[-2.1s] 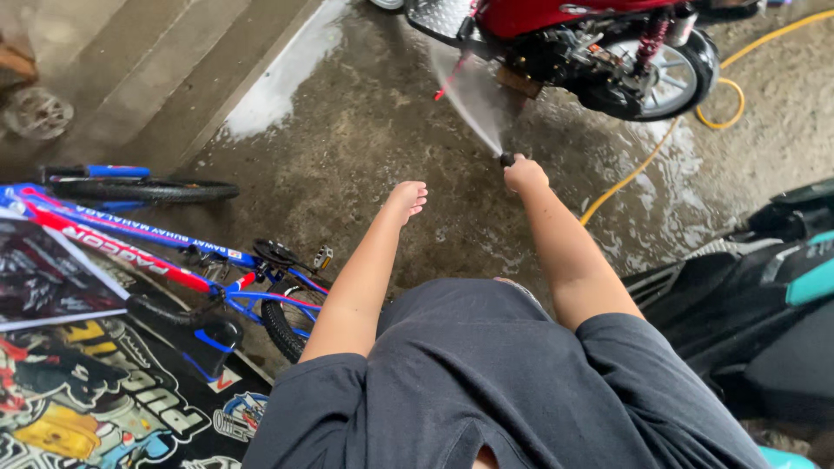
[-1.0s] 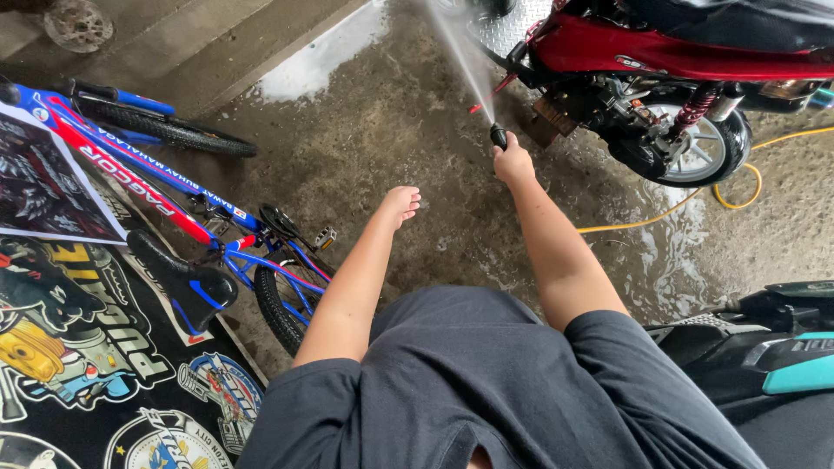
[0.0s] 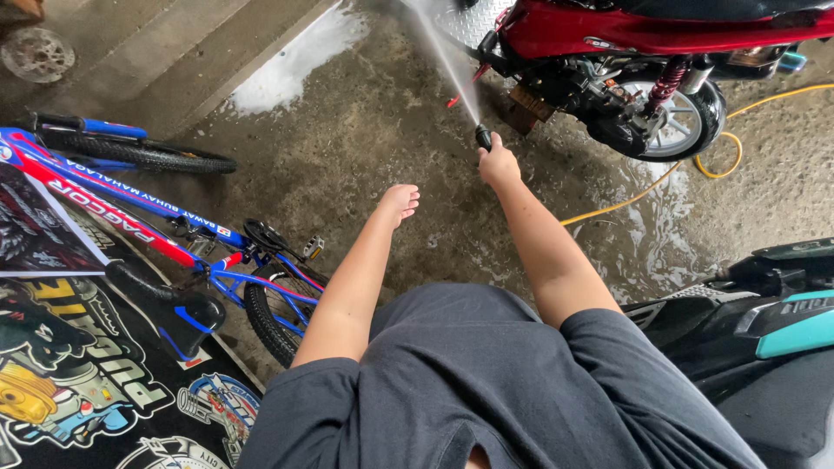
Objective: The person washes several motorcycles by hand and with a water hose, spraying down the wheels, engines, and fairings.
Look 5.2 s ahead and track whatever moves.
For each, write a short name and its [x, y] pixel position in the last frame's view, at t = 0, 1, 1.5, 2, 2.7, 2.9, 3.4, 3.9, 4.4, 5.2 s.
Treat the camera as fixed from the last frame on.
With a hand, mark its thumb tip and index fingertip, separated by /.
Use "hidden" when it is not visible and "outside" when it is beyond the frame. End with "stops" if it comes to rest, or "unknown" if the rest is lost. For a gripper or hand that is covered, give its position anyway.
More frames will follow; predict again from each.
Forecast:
yellow water hose with black spray nozzle: [483, 137] [654, 248] [672, 201] [692, 200] [705, 185] [713, 185] [712, 183] [706, 177] [747, 181] [792, 157]
left hand: [415, 186]/[418, 189] [499, 199]/[498, 202] [577, 190]/[574, 192] [615, 188]/[612, 193] [639, 174]/[635, 179] [637, 179]/[633, 183] [641, 186]/[636, 191] [639, 189]/[633, 191] [632, 184]/[628, 187] [628, 180]/[625, 184]
right hand: [481, 151]/[496, 133] [646, 255]/[665, 254] [669, 203]/[684, 202] [687, 203]/[703, 202] [700, 186]/[714, 187] [708, 188]/[721, 187] [707, 186]/[720, 183] [703, 181]/[715, 176] [743, 182]/[750, 186] [787, 162]/[793, 163]

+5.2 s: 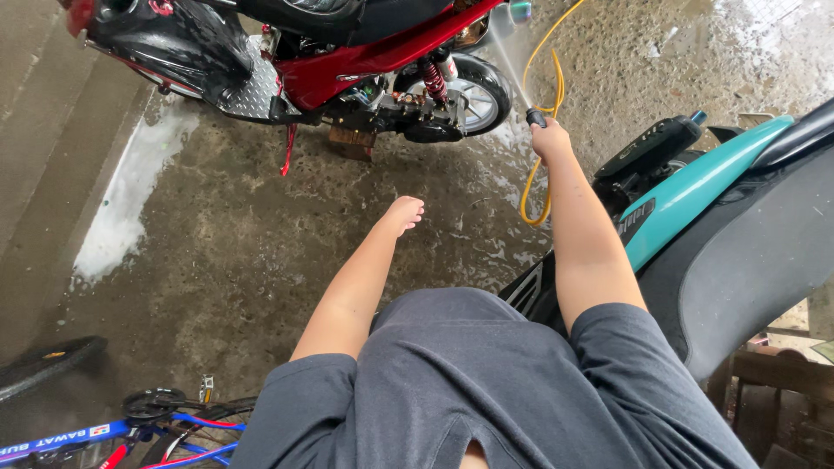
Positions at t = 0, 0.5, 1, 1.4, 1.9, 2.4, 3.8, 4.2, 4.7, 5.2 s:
yellow water hose with black spray nozzle: [536, 119] [524, 142] [468, 151] [454, 143] [435, 168] [403, 183] [508, 182] [518, 182] [513, 181] [413, 193]
left hand: [422, 202]/[424, 204] [418, 203]/[420, 205] [406, 210]/[408, 212] [383, 217]/[385, 219] [384, 224]/[386, 226] [368, 237]/[372, 238] [419, 225]/[421, 227] [409, 225]/[411, 226] [400, 228]/[401, 229] [375, 244]/[378, 246]
right hand: [532, 127]/[542, 122] [519, 151]/[530, 143] [467, 159]/[478, 148] [452, 150]/[464, 144] [435, 175]/[446, 170] [403, 193]/[412, 185] [504, 190]/[517, 181] [511, 183]/[526, 181] [500, 182]/[512, 183] [415, 202]/[422, 189]

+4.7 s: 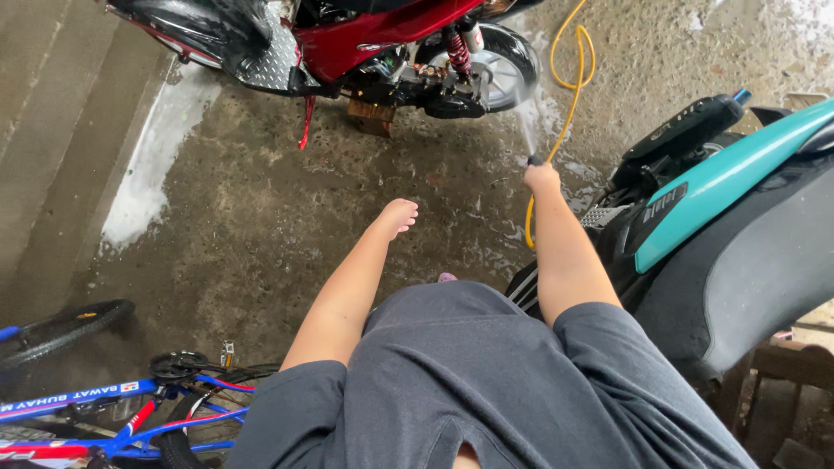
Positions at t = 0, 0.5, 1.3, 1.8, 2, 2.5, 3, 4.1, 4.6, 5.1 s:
yellow water hose with black spray nozzle: [536, 160] [431, 170] [470, 11] [370, 169] [343, 215] [264, 284] [237, 329] [219, 300] [239, 272] [241, 264]
left hand: [417, 205]/[418, 207] [392, 221]/[395, 223] [377, 207]/[380, 209] [347, 235]/[351, 236] [322, 267]/[328, 268] [277, 332]/[284, 331] [250, 362]/[258, 357] [231, 357]/[240, 351] stops
right hand: [522, 161]/[535, 162] [434, 179]/[441, 166] [469, 22]/[475, 12] [375, 181]/[383, 169] [349, 225]/[351, 211] [270, 293]/[272, 280] [241, 332]/[244, 317] [222, 308]/[230, 295] [238, 281]/[249, 267] [241, 274]/[251, 259]

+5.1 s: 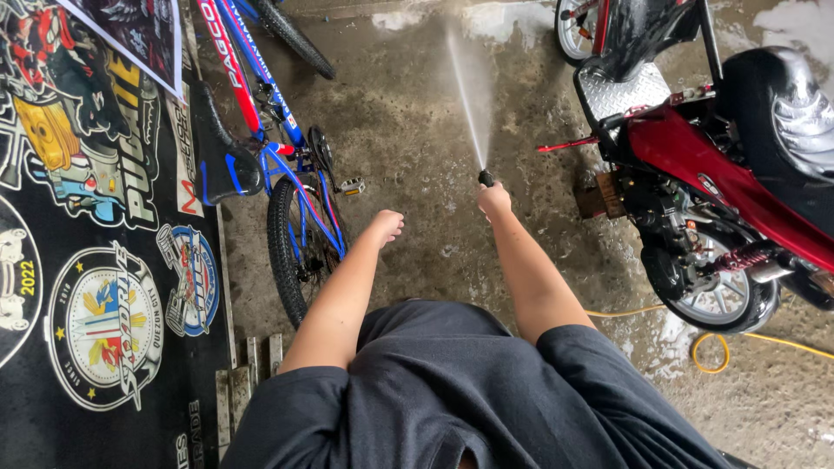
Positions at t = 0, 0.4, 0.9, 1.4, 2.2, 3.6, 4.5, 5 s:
yellow water hose with black spray nozzle: [486, 179] [448, 185] [474, 191] [482, 191] [458, 168] [499, 174] [520, 186] [529, 190]
right hand: [480, 184]/[491, 183] [446, 194]/[453, 191] [470, 197]/[479, 195] [479, 198]/[488, 197] [455, 178]/[466, 175] [493, 179]/[507, 182] [513, 193]/[525, 196] [521, 199]/[532, 202]

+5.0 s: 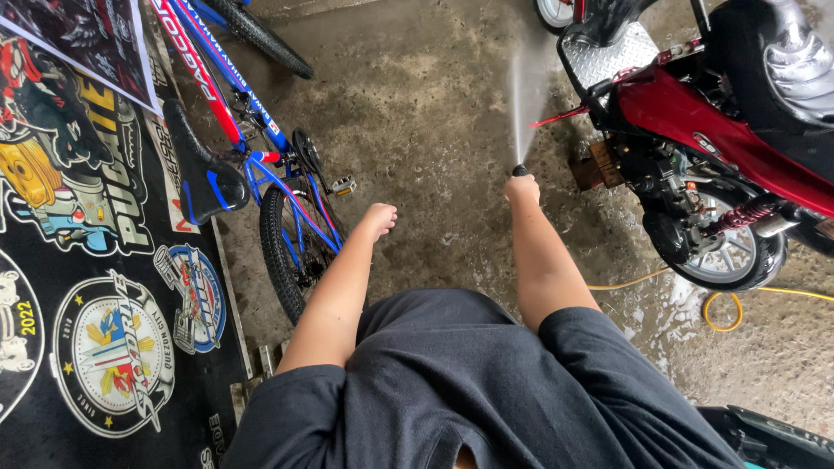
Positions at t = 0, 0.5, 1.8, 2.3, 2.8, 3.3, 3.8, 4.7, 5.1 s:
yellow water hose with black spray nozzle: [520, 171] [490, 179] [491, 243] [484, 251] [545, 257] [573, 285] [593, 323] [645, 288] [703, 305]
left hand: [399, 204]/[401, 208] [408, 197]/[410, 201] [491, 232]/[500, 251] [483, 243]/[493, 254] [547, 249]/[550, 260] [579, 284]/[572, 297] [544, 266]/[537, 270] [557, 267]/[551, 272] [592, 269]/[586, 275]
right hand: [513, 181]/[525, 182] [487, 191]/[496, 194] [493, 271]/[494, 256] [500, 274]/[496, 269] [555, 282]/[547, 278] [571, 301]/[568, 300] [586, 329]/[582, 337] [642, 300]/[632, 306] [699, 319]/[689, 325]

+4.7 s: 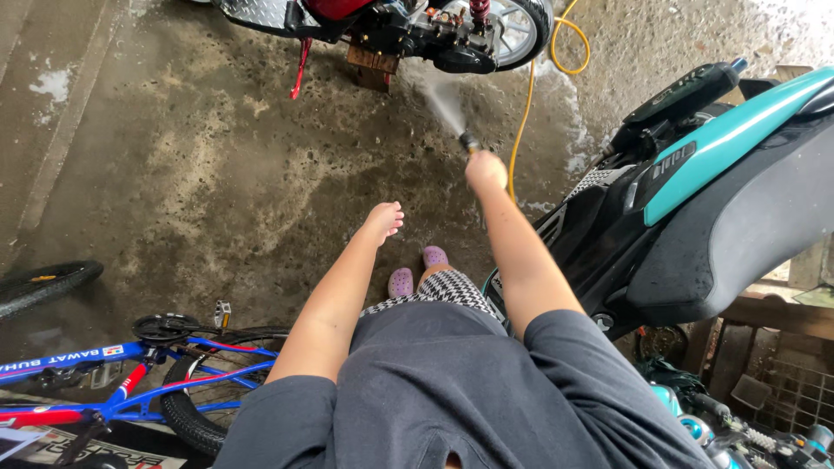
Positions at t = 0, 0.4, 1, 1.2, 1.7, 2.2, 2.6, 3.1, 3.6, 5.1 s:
yellow water hose with black spray nozzle: [468, 142] [513, 106] [493, 47] [539, 42] [487, 100] [393, 162] [310, 190] [304, 182] [246, 208] [296, 179]
left hand: [400, 202]/[403, 208] [423, 174]/[426, 180] [440, 135]/[442, 142] [426, 134]/[427, 140] [423, 134]/[426, 139] [369, 174]/[374, 178] [321, 203]/[333, 203] [318, 207]/[329, 208] [288, 229]/[303, 227] [307, 219]/[321, 219]
right hand: [474, 153]/[477, 162] [520, 120]/[523, 128] [495, 62]/[493, 75] [539, 53]/[535, 66] [491, 109]/[494, 115] [399, 169]/[405, 170] [334, 209]/[337, 206] [327, 199]/[328, 192] [281, 218]/[281, 210] [318, 198]/[319, 193]

